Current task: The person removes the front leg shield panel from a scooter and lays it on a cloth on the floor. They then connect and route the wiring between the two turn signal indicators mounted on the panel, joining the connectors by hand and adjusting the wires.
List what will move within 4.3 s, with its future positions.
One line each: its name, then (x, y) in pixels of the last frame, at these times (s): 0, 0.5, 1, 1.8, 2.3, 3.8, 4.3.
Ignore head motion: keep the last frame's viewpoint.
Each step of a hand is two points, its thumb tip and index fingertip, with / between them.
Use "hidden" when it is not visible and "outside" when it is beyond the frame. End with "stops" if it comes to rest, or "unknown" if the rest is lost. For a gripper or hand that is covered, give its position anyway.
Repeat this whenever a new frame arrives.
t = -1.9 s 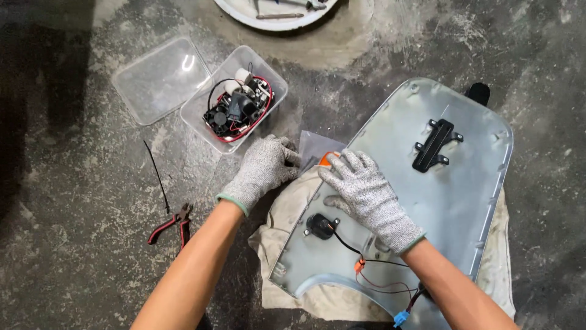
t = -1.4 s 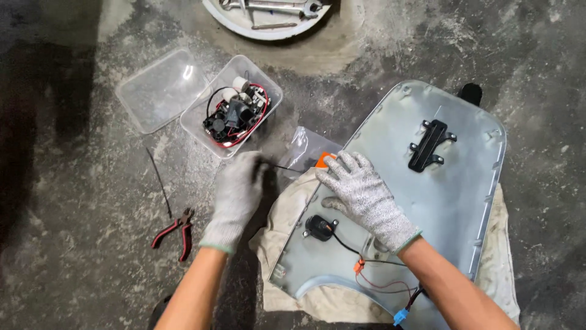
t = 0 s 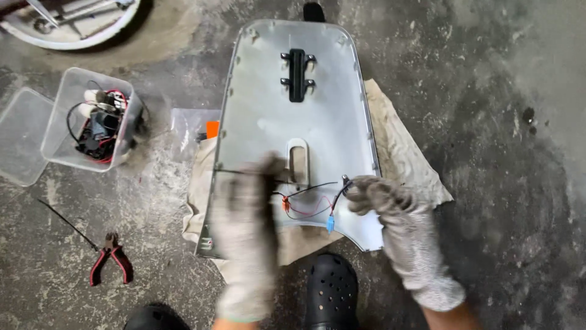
black zip tie: (252, 174) (307, 208) (310, 210) (325, 239) (326, 238) (323, 244) (323, 243)
blue connector with wires: (331, 223) (331, 223) (335, 224) (343, 233) (345, 235) (342, 228) (341, 226)
left hand: (262, 172)/(274, 167) (318, 210)/(314, 225) (324, 214)/(330, 220) (332, 208)/(338, 220) (335, 210)/(342, 218) (329, 211)/(336, 215) (330, 209)/(338, 213)
right hand: (373, 194)/(359, 187) (336, 240)/(346, 216) (337, 226)/(337, 223) (343, 234)/(341, 230) (345, 233)/(343, 231) (342, 233)/(348, 213) (341, 231)/(347, 206)

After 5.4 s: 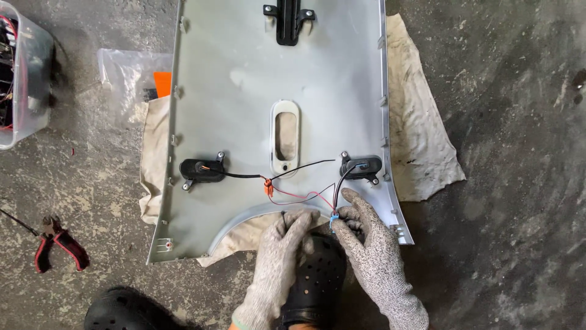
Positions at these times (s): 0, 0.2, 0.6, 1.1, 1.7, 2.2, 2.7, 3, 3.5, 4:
black zip tie: hidden hidden hidden hidden hidden (294, 131) (291, 173) (290, 174) (287, 185) (283, 188)
left hand: (306, 218)/(316, 219) (302, 230)/(310, 229) (299, 251)/(301, 251) (298, 259)/(301, 252) (315, 184)/(318, 180) (322, 180)/(345, 177) (325, 207)/(336, 186) (327, 211)/(343, 192) (330, 217)/(343, 195) (323, 213)/(334, 198)

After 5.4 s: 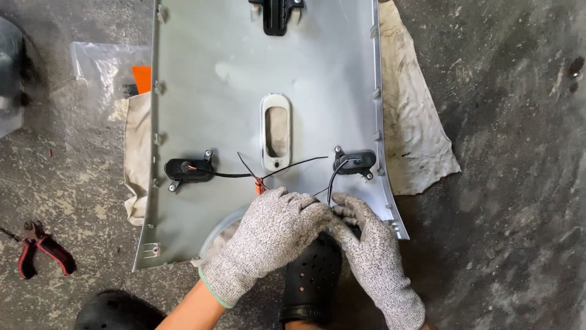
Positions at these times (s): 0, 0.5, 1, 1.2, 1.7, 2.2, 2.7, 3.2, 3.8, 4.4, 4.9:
black zip tie: (263, 186) (261, 192) (258, 198) (257, 200) (256, 203) (253, 207) (254, 208) (247, 170) (243, 168) (244, 170) (246, 179)
left hand: (316, 232)/(324, 217) (318, 236)/(324, 221) (316, 240)/(322, 218) (312, 245)/(322, 219) (305, 247)/(322, 217) (319, 235)/(317, 214) (318, 231)/(316, 212) (311, 197)/(318, 184) (321, 199)/(326, 188) (325, 202)/(328, 193) (326, 223)/(330, 209)
right hand: (330, 223)/(335, 197) (333, 228)/(336, 202) (337, 220)/(335, 201) (337, 218)/(334, 201) (335, 214)/(332, 201) (335, 212)/(331, 200) (330, 219)/(333, 198) (334, 224)/(340, 194) stops

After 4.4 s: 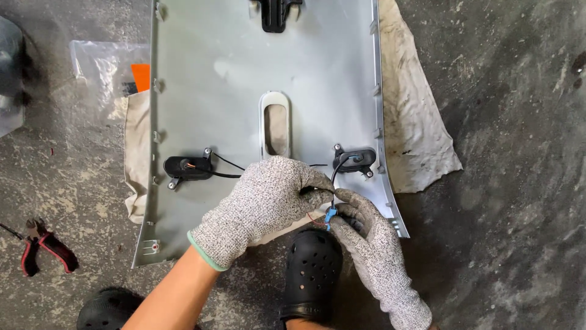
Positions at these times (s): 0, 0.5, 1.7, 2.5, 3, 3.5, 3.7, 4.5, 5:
black zip tie: (242, 169) (244, 178) (245, 212) (247, 215) (237, 236) (246, 241) (245, 244) stops
left hand: (323, 200)/(326, 191) (324, 221)/(328, 207) (309, 253)/(320, 223) (299, 258)/(317, 224) (319, 249)/(319, 224) (317, 252)/(321, 228) (318, 251)/(318, 230) (315, 257)/(319, 227) (315, 256)/(320, 228)
right hand: (334, 222)/(339, 196) (335, 224)/(339, 199) (339, 218)/(337, 203) (333, 215)/(331, 200) (331, 217)/(330, 201) (338, 218)/(334, 205) stops

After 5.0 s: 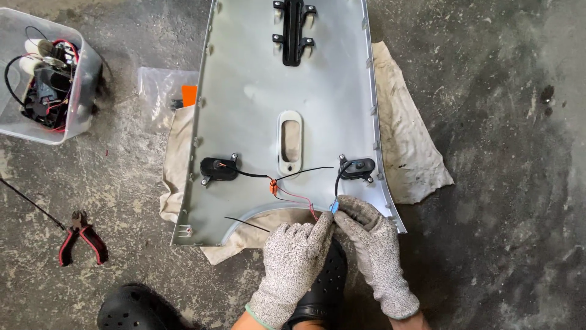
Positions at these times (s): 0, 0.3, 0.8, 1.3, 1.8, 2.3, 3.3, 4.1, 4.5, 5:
black zip tie: (265, 229) (265, 229) (267, 229) (267, 228) (245, 220) (259, 213) (263, 213) (271, 211) (271, 214) (266, 216)
blue connector with wires: (334, 206) (334, 207) (337, 208) (335, 206) (337, 204) (339, 205) (333, 203) (335, 194) (334, 201) (329, 201)
left hand: (324, 239)/(329, 214) (326, 241)/(330, 213) (324, 243)/(332, 213) (323, 242)/(331, 212) (313, 215)/(309, 203) (321, 214)/(321, 202) (333, 231)/(330, 206) (330, 219)/(330, 190) (333, 221)/(330, 188) (326, 215)/(322, 191)
right hand: (339, 216)/(339, 202) (342, 210)/(339, 202) (346, 207)/(342, 202) (341, 213)/(340, 202) (337, 213)/(345, 194) (337, 217)/(345, 206) (338, 210)/(339, 197) (338, 205)/(340, 194) (344, 204)/(340, 196) (338, 206)/(333, 186)

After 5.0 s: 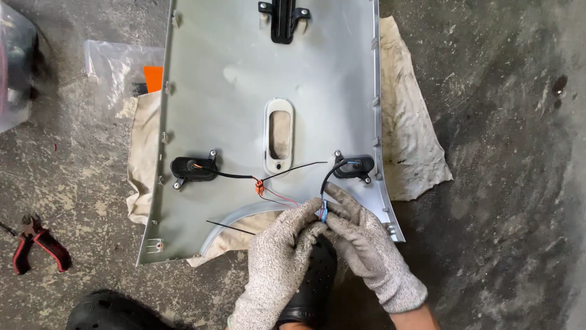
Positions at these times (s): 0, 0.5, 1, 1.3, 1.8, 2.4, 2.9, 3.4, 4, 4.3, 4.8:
black zip tie: (251, 233) (244, 239) (237, 240) (226, 235) (242, 230) (241, 233) (245, 233) (245, 227) (241, 226) (245, 228) (241, 218)
blue connector with wires: (323, 212) (320, 210) (319, 215) (318, 212) (323, 208) (323, 211) (322, 208) (315, 202) (320, 207) stops
left hand: (320, 232)/(316, 204) (313, 242)/(314, 203) (296, 241)/(312, 209) (309, 232)/(307, 210) (313, 238)/(316, 209) (314, 240)/(314, 212) (320, 228)/(315, 207) (316, 214)/(308, 200) (314, 212)/(307, 202) (314, 211)/(305, 202) (304, 206)/(303, 190)
right hand: (333, 217)/(328, 190) (325, 218)/(314, 194) (322, 216)/(318, 194) (322, 214)/(316, 194) (325, 215)/(319, 193) (333, 215)/(321, 201) (333, 209)/(321, 200) (326, 206)/(314, 191) (328, 202)/(314, 196) (323, 203)/(312, 197) (325, 208)/(315, 201)

